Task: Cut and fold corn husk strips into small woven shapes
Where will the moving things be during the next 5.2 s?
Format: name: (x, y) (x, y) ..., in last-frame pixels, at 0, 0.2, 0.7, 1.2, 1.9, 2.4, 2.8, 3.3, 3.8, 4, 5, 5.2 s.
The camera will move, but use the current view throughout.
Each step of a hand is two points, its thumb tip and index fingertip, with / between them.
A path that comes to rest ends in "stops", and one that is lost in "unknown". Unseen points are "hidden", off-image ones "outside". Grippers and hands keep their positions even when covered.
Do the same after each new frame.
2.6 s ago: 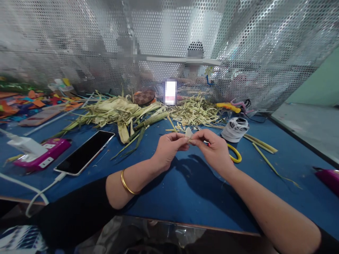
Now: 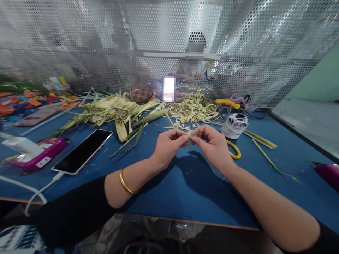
small pale corn husk piece: (189, 134) (189, 133) (190, 135) (188, 136) (189, 137) (191, 139) (191, 140) (189, 134) (195, 124) (191, 121) stops
scissors with red and yellow handles: (231, 147) (231, 147) (231, 147) (231, 147) (231, 147) (231, 147) (231, 147) (213, 141) (224, 130) (220, 136) (217, 138) (218, 138)
left hand: (191, 137)/(189, 138) (190, 135)/(188, 140) (191, 137)/(190, 139) (190, 135)/(189, 139) (192, 137)/(189, 138) (195, 138)/(190, 143) (194, 140)/(191, 143) (190, 135)/(188, 137) (195, 121)/(194, 123) (189, 119)/(191, 121) (189, 121)/(193, 122) (190, 121)/(194, 123)
right hand: (191, 137)/(193, 138) (191, 136)/(193, 139) (191, 136)/(195, 135) (190, 136)/(191, 138) (191, 135)/(191, 139) (192, 136)/(191, 140) (191, 137)/(191, 142) (219, 148)/(217, 139) (216, 133)/(211, 124) (208, 142)/(207, 130) (208, 141)/(204, 137) (207, 141)/(204, 138)

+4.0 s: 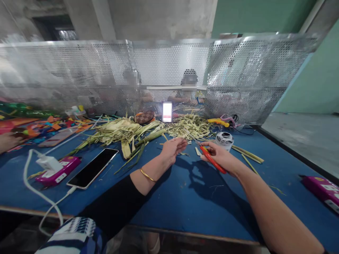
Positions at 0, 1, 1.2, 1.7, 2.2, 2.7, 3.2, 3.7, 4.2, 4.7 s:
small pale corn husk piece: (185, 140) (185, 141) (186, 140) (187, 145) (186, 145) (184, 145) (192, 158) (187, 151) (186, 150) (180, 151)
scissors with red and yellow handles: (206, 152) (203, 154) (204, 154) (219, 148) (213, 174) stops
spool of white thread: (224, 140) (224, 140) (224, 140) (224, 140) (224, 140) (224, 140) (224, 140) (218, 147) (224, 147) (229, 145)
left hand: (183, 138)/(185, 140) (184, 140)/(187, 141) (184, 140)/(187, 141) (185, 143)/(186, 146) (186, 144)/(187, 147) (186, 145)/(187, 147) (197, 158)/(196, 160) (189, 152)/(187, 154) (189, 151)/(185, 152) (182, 151)/(179, 153)
right hand: (198, 158)/(199, 147) (197, 157)/(197, 153) (197, 157)/(197, 154) (210, 151)/(212, 144) (214, 151)/(215, 154) (200, 142)/(201, 137) (192, 180)/(191, 186) (212, 137)/(227, 131) (218, 141)/(227, 134) (227, 151)/(228, 142)

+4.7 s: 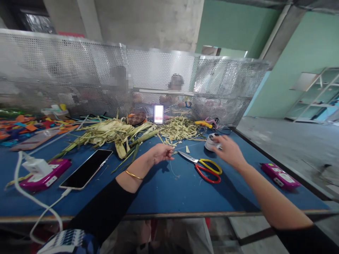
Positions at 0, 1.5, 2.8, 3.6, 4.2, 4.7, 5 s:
small pale corn husk piece: (173, 148) (177, 149) (166, 140) (172, 153) (181, 146) (178, 151) (176, 153)
scissors with red and yellow handles: (202, 165) (208, 164) (203, 153) stops
crossed corn husk strips: (161, 140) (161, 140) (161, 140) (161, 140) (167, 143) (173, 144) (172, 143)
left hand: (175, 149)/(173, 151) (179, 150)/(176, 152) (166, 140)/(165, 143) (175, 152)/(175, 155) (168, 143)/(166, 145) (176, 145)/(177, 147) (171, 139)/(171, 144)
right hand: (211, 147)/(212, 140) (212, 169)/(211, 165) (183, 141)/(180, 137) (174, 152)/(175, 154) (182, 144)/(182, 148) (179, 150)/(182, 153) (178, 152)/(179, 155)

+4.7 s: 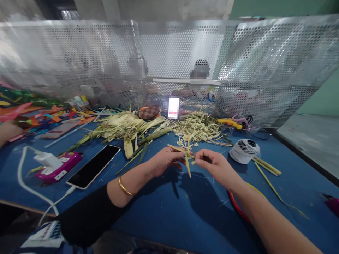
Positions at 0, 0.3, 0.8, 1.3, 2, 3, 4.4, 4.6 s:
small pale corn husk piece: (193, 162) (190, 163) (188, 165) (190, 162) (192, 161) hidden hidden hidden
crossed corn husk strips: (186, 155) (185, 152) (183, 154) (189, 159) (191, 160) (189, 165) (194, 159) (193, 159)
left hand: (191, 154)/(192, 155) (185, 145)/(184, 149) (190, 152)/(190, 154) (193, 157)/(194, 164) (195, 162)/(196, 165) (192, 169)/(194, 172) (198, 163)/(192, 158) (199, 162)/(193, 159)
right hand: (194, 161)/(198, 165) (193, 162)/(194, 166) (191, 164)/(192, 168) (193, 160)/(192, 164) (194, 159)/(194, 162) (192, 165)/(196, 167) (195, 157)/(198, 159) (195, 157)/(197, 159)

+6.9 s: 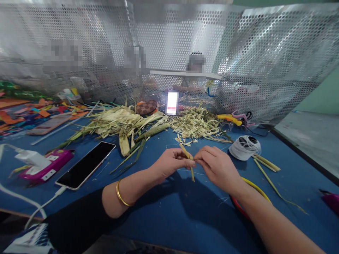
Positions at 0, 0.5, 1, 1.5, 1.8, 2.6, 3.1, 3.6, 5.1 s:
left hand: (198, 165)/(194, 160) (198, 164)/(191, 159) (196, 165)/(192, 162) (193, 165)/(192, 164) (193, 163)/(191, 162) (192, 164)/(191, 164) (194, 164)/(192, 164) (192, 165)/(192, 166) (190, 166)/(191, 171)

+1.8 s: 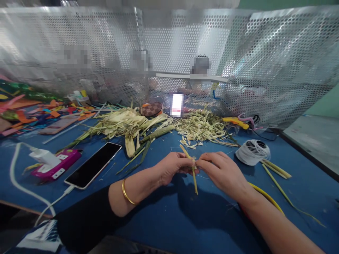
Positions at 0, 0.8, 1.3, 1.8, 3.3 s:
left hand: (199, 166)/(198, 165) (199, 168)/(198, 167) (202, 168)/(199, 167) (199, 169)/(199, 169) (196, 169)/(198, 174)

